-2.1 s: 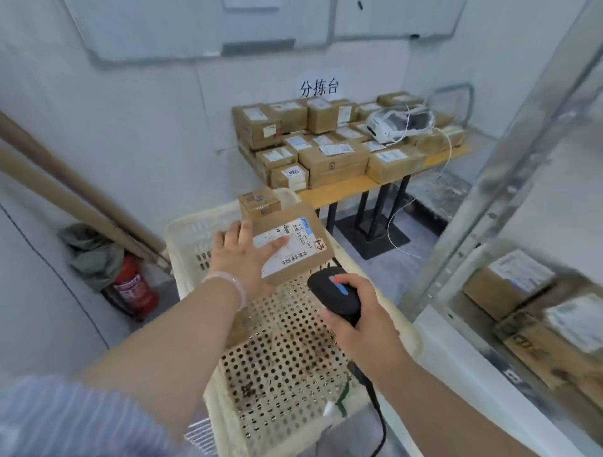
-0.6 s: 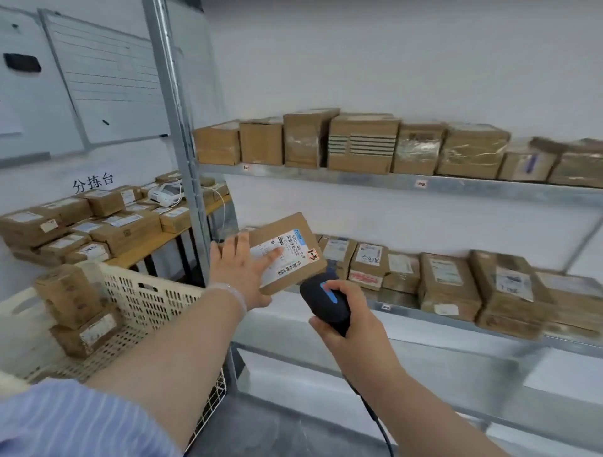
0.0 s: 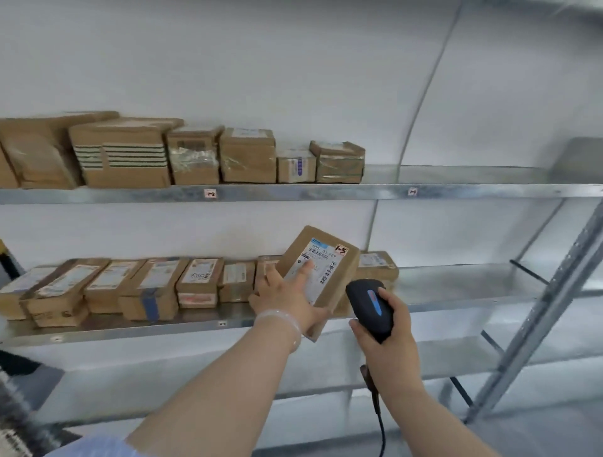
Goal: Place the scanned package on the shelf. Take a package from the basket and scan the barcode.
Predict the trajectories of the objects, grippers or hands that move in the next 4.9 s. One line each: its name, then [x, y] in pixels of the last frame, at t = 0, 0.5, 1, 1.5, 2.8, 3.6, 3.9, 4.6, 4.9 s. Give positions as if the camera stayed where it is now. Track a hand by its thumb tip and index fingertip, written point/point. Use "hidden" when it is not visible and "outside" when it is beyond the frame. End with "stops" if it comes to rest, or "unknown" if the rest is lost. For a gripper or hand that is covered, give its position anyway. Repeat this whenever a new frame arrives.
black handheld barcode scanner: [371, 309] [414, 305] [469, 282] [458, 276] [373, 275] [28, 360] outside outside outside
flat cardboard box with blue-and-white label: [314, 275] [382, 277] [435, 267] [436, 265] [431, 262] hidden hidden hidden hidden
left hand: [335, 310]/[309, 258] [399, 302]/[376, 267] [435, 296]/[417, 264] [432, 294]/[413, 275] [345, 286]/[334, 260] outside outside outside outside
right hand: [352, 324]/[377, 293] [399, 310]/[423, 288] [456, 286]/[475, 269] [449, 282]/[459, 266] [363, 287]/[374, 259] [16, 387]/[14, 341] outside outside outside

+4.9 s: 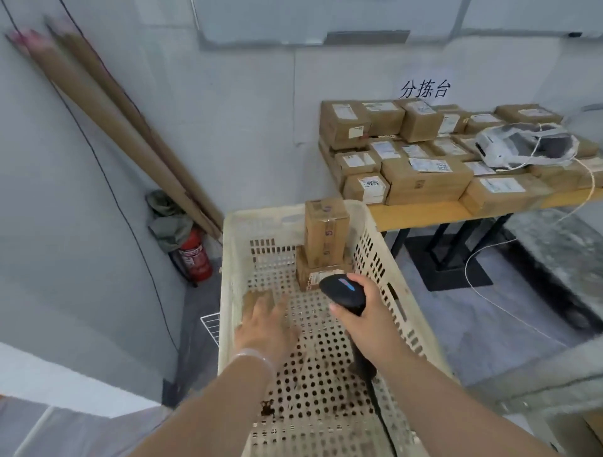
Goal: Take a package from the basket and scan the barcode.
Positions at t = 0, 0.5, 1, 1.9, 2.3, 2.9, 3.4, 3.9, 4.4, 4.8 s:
black handheld barcode scanner: [345, 296] [303, 306] [303, 313] [387, 345] outside hidden hidden hidden hidden hidden
small cardboard box with handwritten white label: [256, 305] [256, 305] [262, 314] [343, 313] [464, 403] hidden hidden hidden hidden hidden
left hand: [301, 322]/[285, 285] [280, 325]/[268, 300] [286, 328]/[270, 300] [329, 341]/[320, 283] [451, 452]/[463, 376] unknown
right hand: [329, 303]/[345, 274] [293, 312]/[303, 293] [293, 318]/[303, 300] [368, 337]/[401, 320] outside unknown

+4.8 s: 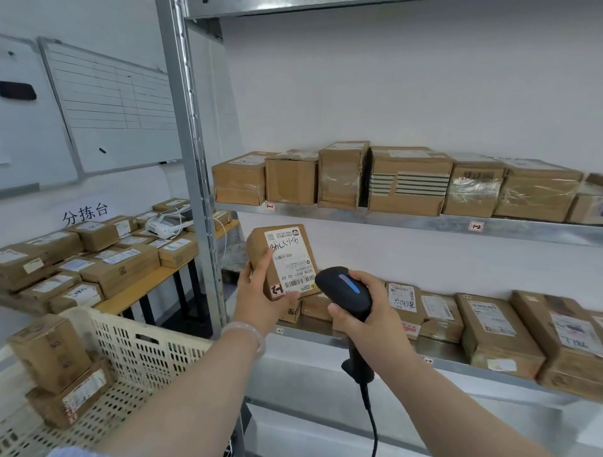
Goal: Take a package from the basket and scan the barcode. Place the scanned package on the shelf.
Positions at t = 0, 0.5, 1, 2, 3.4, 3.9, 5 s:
black handheld barcode scanner: [346, 295] [510, 325] outside outside outside outside [349, 379]
small cardboard box with handwritten white label: [285, 261] [439, 278] outside outside outside outside hidden
left hand: [294, 294]/[271, 247] [446, 315]/[422, 260] outside outside outside outside [310, 410]/[265, 358]
right hand: [329, 306]/[349, 273] [481, 327]/[531, 303] outside outside outside outside [337, 406]/[350, 351]

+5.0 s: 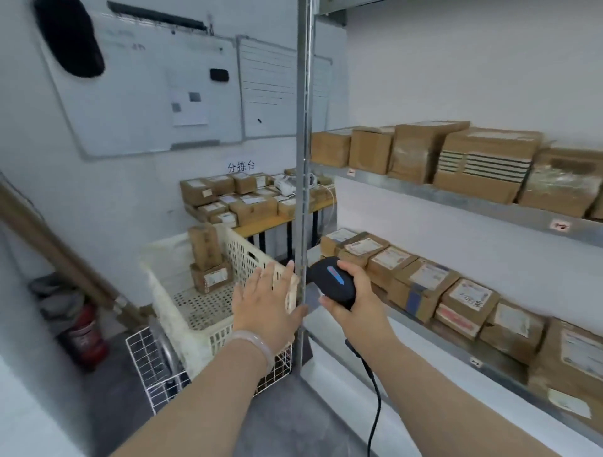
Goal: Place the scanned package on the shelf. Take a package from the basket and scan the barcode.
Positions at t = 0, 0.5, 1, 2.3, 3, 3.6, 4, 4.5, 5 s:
black handheld barcode scanner: [333, 284] [237, 267] [236, 223] [211, 220] [219, 206] [259, 225] [315, 239] [358, 252] [350, 250]
long cardboard box with purple logo: [205, 245] [205, 245] [205, 245] [201, 240] [208, 225] [245, 238] [290, 245] [328, 256] [336, 263]
left hand: [306, 298]/[289, 256] [217, 288]/[197, 257] [217, 243]/[203, 222] [197, 232]/[184, 228] [204, 223]/[189, 213] [231, 219]/[227, 220] [275, 229]/[277, 220] [309, 240]/[309, 240] [322, 243]/[320, 253]
right hand: [320, 298]/[337, 264] [228, 281]/[237, 252] [227, 230]/[236, 213] [206, 223]/[212, 215] [212, 207]/[220, 199] [253, 225]/[262, 215] [310, 235]/[320, 228] [353, 243]/[366, 241] [343, 246]/[358, 236]

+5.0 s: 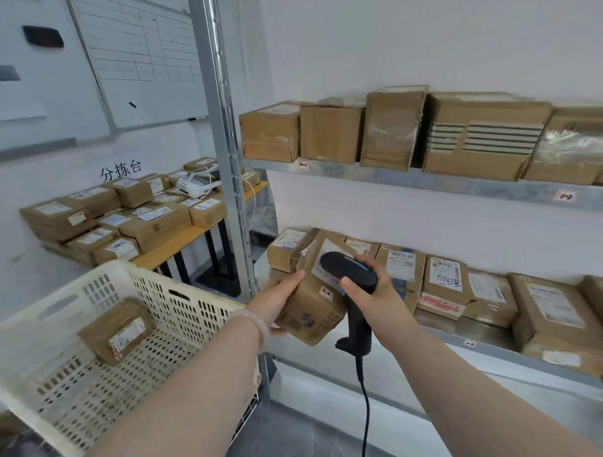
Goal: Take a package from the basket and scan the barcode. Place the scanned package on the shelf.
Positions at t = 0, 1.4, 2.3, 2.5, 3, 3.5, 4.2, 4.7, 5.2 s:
black handheld barcode scanner: [351, 277] [325, 262] [339, 272] [366, 281] [585, 374] outside hidden outside outside
long cardboard box with purple logo: [318, 287] [287, 256] [289, 264] [313, 272] [516, 341] outside outside outside outside
left hand: [305, 273]/[298, 283] [275, 262]/[279, 230] [278, 268]/[282, 236] [306, 277]/[305, 247] [508, 328]/[502, 318] outside outside outside outside
right hand: [341, 274]/[357, 255] [311, 277]/[323, 242] [323, 283]/[338, 251] [348, 291]/[370, 261] [546, 369]/outside outside unknown

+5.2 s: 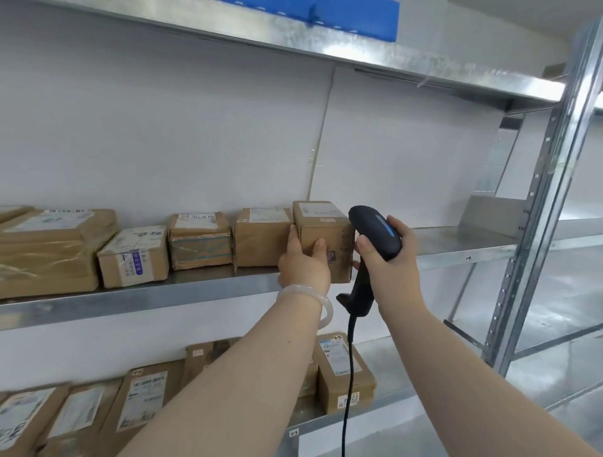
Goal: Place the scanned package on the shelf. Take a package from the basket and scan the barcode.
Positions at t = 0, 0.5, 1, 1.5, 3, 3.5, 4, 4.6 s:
black handheld barcode scanner: [375, 236] [366, 225] [365, 249] [85, 422] hidden hidden hidden hidden
left hand: [317, 237]/[289, 222] [329, 259]/[292, 217] [324, 264]/[290, 225] [42, 440]/[14, 378] unknown
right hand: [359, 239]/[385, 217] [351, 226]/[376, 208] [348, 254]/[377, 227] outside/[90, 386] unknown

